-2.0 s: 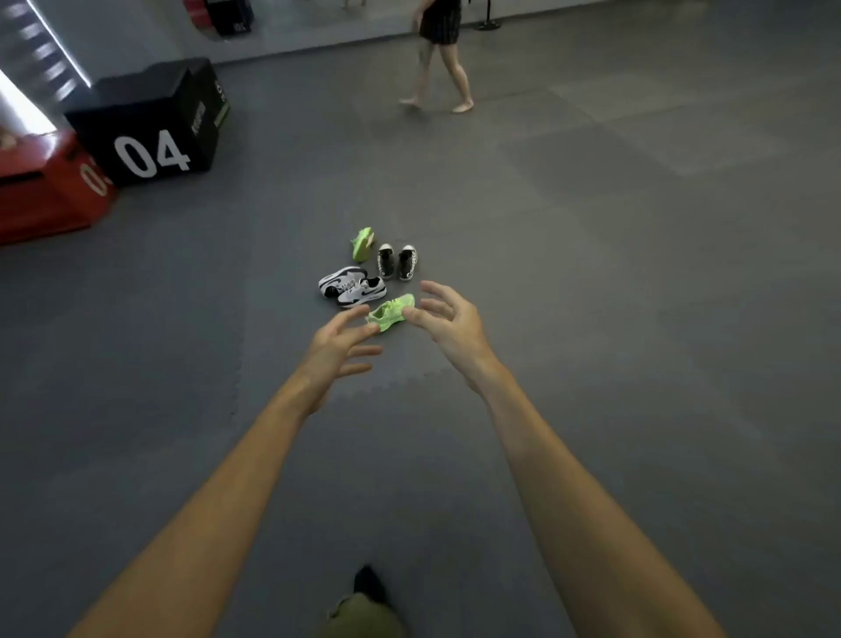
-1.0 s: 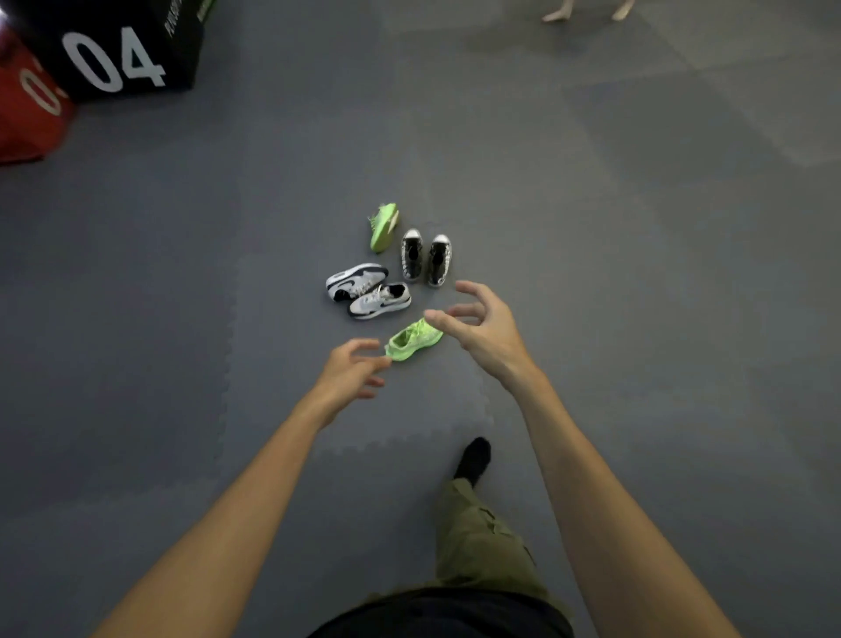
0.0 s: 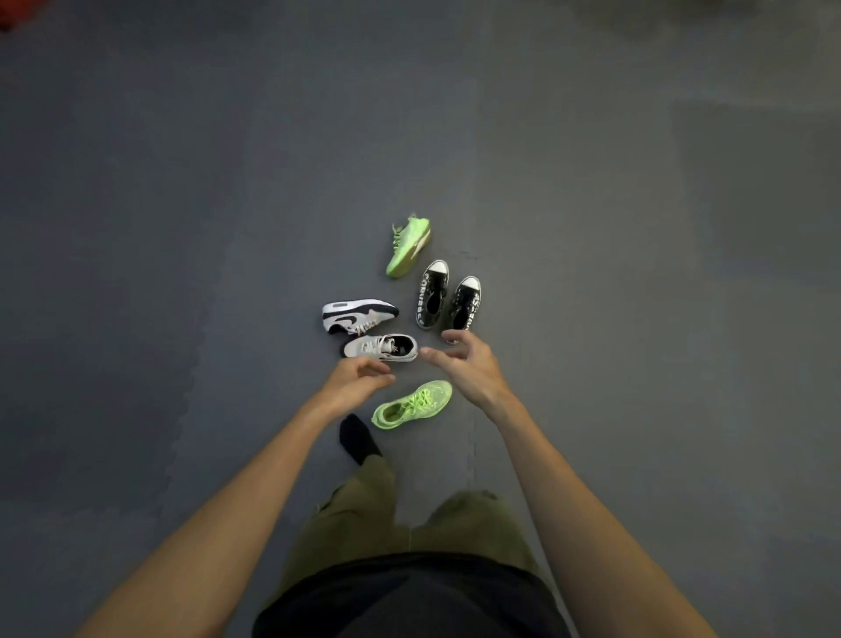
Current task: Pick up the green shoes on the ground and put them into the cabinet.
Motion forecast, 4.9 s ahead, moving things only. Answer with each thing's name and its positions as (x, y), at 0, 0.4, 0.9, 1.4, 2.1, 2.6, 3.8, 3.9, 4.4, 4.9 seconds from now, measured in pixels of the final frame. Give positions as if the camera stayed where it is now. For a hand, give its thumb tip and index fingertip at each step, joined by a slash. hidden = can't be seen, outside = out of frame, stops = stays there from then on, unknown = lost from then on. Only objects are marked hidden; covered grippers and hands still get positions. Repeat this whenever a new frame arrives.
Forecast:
neon green sneaker: (413, 405) (413, 405) (413, 405) (415, 401) (424, 345) (450, 256) (469, 221) (472, 225) (463, 225) (442, 236)
neon green sneaker: (409, 246) (409, 246) (409, 246) (409, 246) (409, 246) (409, 246) (428, 249) (431, 249) (432, 238) (417, 256)
left hand: (392, 379)/(389, 374) (399, 368)/(393, 362) (382, 387)/(385, 390) (378, 387)/(385, 400) (408, 324)/(410, 336) (417, 250)/(417, 259) (446, 223)/(427, 227) (451, 225)/(432, 233) (464, 237)/(451, 233) (428, 242)/(415, 249)
right hand: (418, 347)/(437, 335) (406, 357)/(423, 347) (384, 399)/(395, 388) (374, 406)/(377, 405) (418, 315)/(414, 313) (445, 240)/(442, 223) (469, 226)/(461, 202) (473, 227)/(463, 203) (478, 221)/(440, 213) (425, 236)/(402, 255)

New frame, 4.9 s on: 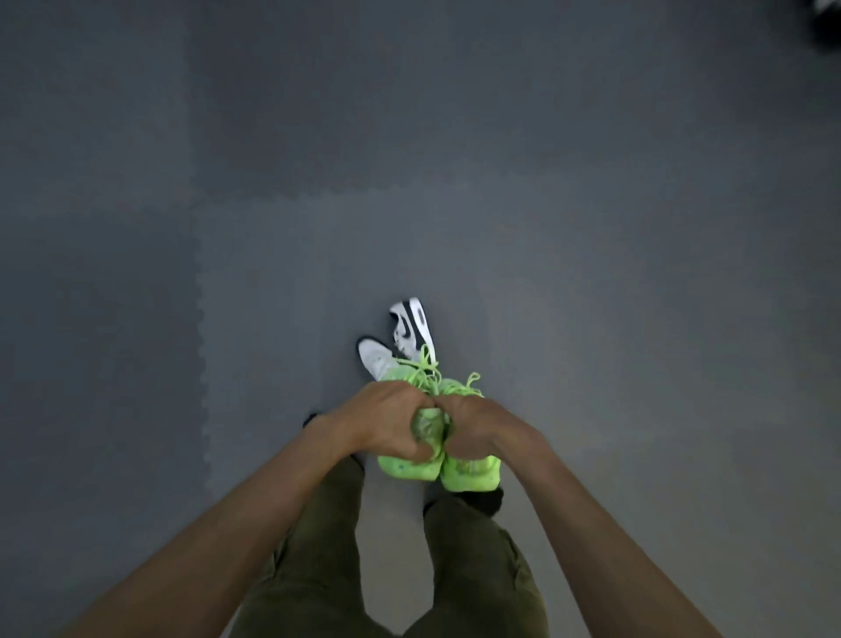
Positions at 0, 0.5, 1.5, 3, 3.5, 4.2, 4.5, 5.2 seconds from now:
neon green sneaker: (470, 447) (130, 242) outside outside outside outside outside outside
neon green sneaker: (411, 428) (99, 242) outside outside outside outside outside outside
left hand: (419, 447)/(410, 428) (32, 163)/(83, 191) outside outside outside outside outside outside
right hand: (438, 436)/(415, 403) (142, 239)/(119, 224) outside outside outside outside outside outside

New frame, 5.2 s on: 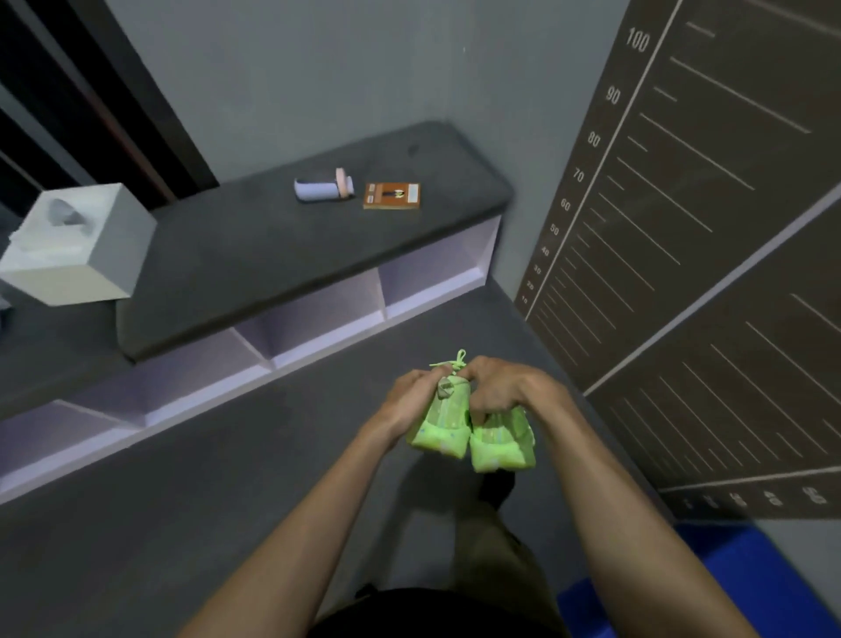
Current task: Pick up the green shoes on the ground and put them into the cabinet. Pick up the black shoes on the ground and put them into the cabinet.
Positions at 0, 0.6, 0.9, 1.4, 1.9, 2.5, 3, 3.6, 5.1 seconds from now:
neon green sneaker: (502, 439) (536, 290) (530, 255) (496, 239) (466, 253) (463, 249) (468, 242) (468, 242) hidden
neon green sneaker: (445, 416) (491, 306) (494, 278) (478, 266) (450, 268) (444, 261) (450, 257) (450, 257) hidden
left hand: (450, 360)/(453, 377) (488, 283)/(481, 302) (491, 266)/(485, 286) (477, 261)/(470, 279) (451, 269)/(442, 271) (453, 270)/(440, 268) (457, 264)/(449, 264) (392, 282)/(373, 293) unknown
right hand: (478, 414)/(454, 397) (512, 307)/(489, 302) (515, 281)/(493, 281) (497, 274)/(484, 274) (465, 273)/(458, 271) (463, 272)/(453, 265) (467, 280)/(461, 267) (373, 249)/(347, 236) outside

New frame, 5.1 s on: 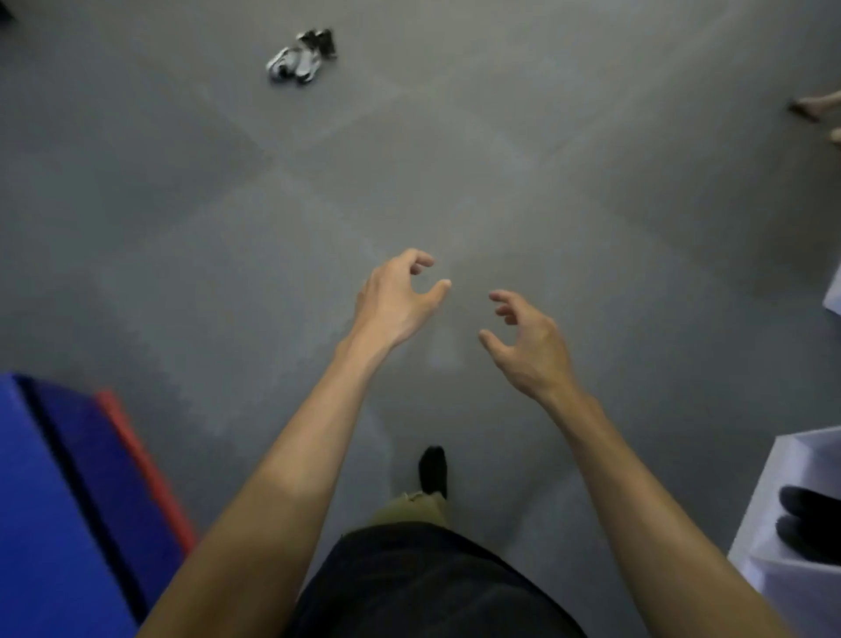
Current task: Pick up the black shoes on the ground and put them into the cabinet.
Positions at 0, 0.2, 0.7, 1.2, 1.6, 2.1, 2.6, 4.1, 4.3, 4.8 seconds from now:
left hand: (448, 281)/(433, 265) (510, 199)/(498, 191) (542, 108)/(526, 102) (490, 30)/(473, 32) outside outside outside outside (310, 1)/(310, 6) (310, 36)/(311, 39)
right hand: (481, 333)/(493, 297) (529, 256)/(542, 226) (572, 80)/(580, 58) (515, 27)/(510, 14) outside outside outside outside (319, 1)/(313, 4) (320, 35)/(311, 32)

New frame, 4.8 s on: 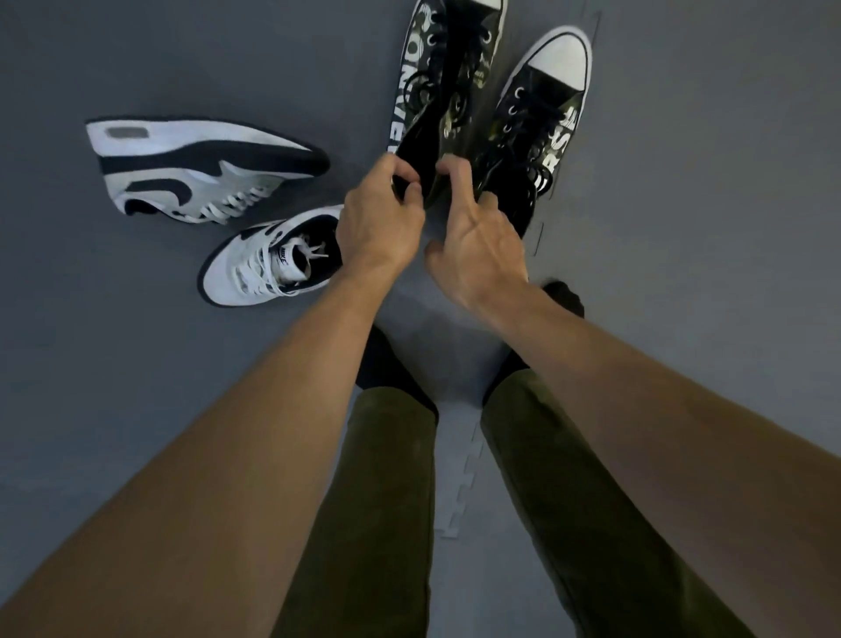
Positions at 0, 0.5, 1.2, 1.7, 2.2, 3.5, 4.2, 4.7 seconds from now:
black Converse sneaker: (442, 85) (450, 71) (347, 389) hidden hidden outside outside outside
black Converse sneaker: (532, 129) (534, 125) (546, 418) hidden hidden hidden outside outside
left hand: (415, 183)/(414, 183) (423, 190)/(423, 139) (251, 493)/(210, 340) unknown
right hand: (442, 248)/(443, 164) (436, 213)/(439, 195) unknown

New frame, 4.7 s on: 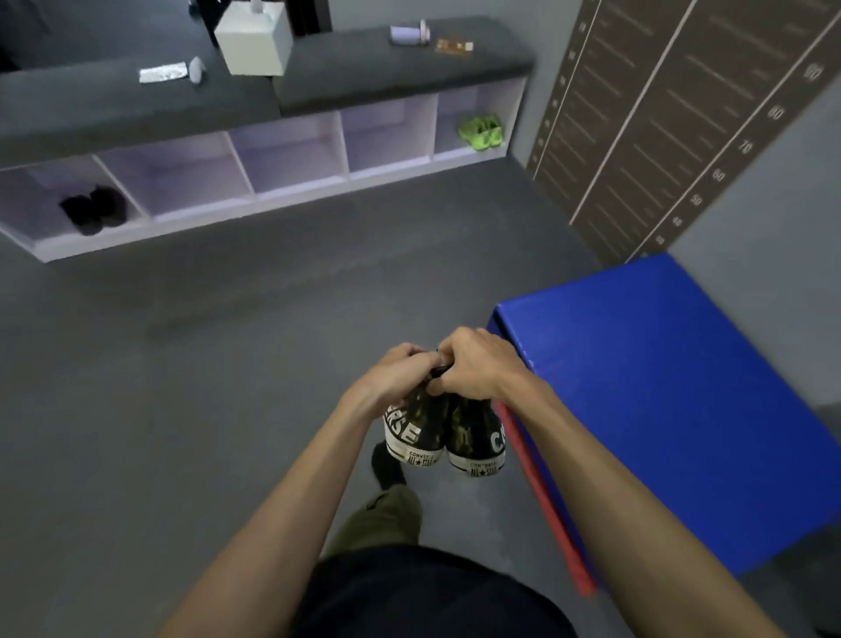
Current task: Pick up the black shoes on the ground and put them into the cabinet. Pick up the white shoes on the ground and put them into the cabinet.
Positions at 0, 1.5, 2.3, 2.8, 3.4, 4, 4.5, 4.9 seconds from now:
black Converse sneaker: (417, 424) (462, 67) (484, 84) (462, 128) (441, 135) (450, 100) (450, 100) hidden
black Converse sneaker: (476, 431) (484, 29) (502, 47) (479, 108) (460, 121) (461, 91) (461, 91) hidden
left hand: (443, 353)/(438, 357) (476, 45)/(474, 60) (491, 77)/(483, 95) (468, 118)/(466, 125) (450, 138)/(445, 140) (460, 90)/(451, 97) (412, 36)/(399, 51) outside/(324, 17)
right hand: (431, 382)/(451, 373) (472, 53)/(477, 51) (493, 83)/(498, 75) (468, 118)/(473, 117) (457, 138)/(456, 137) (471, 118)/(464, 112) (407, 16)/(395, 10) (362, 41)/(346, 36)

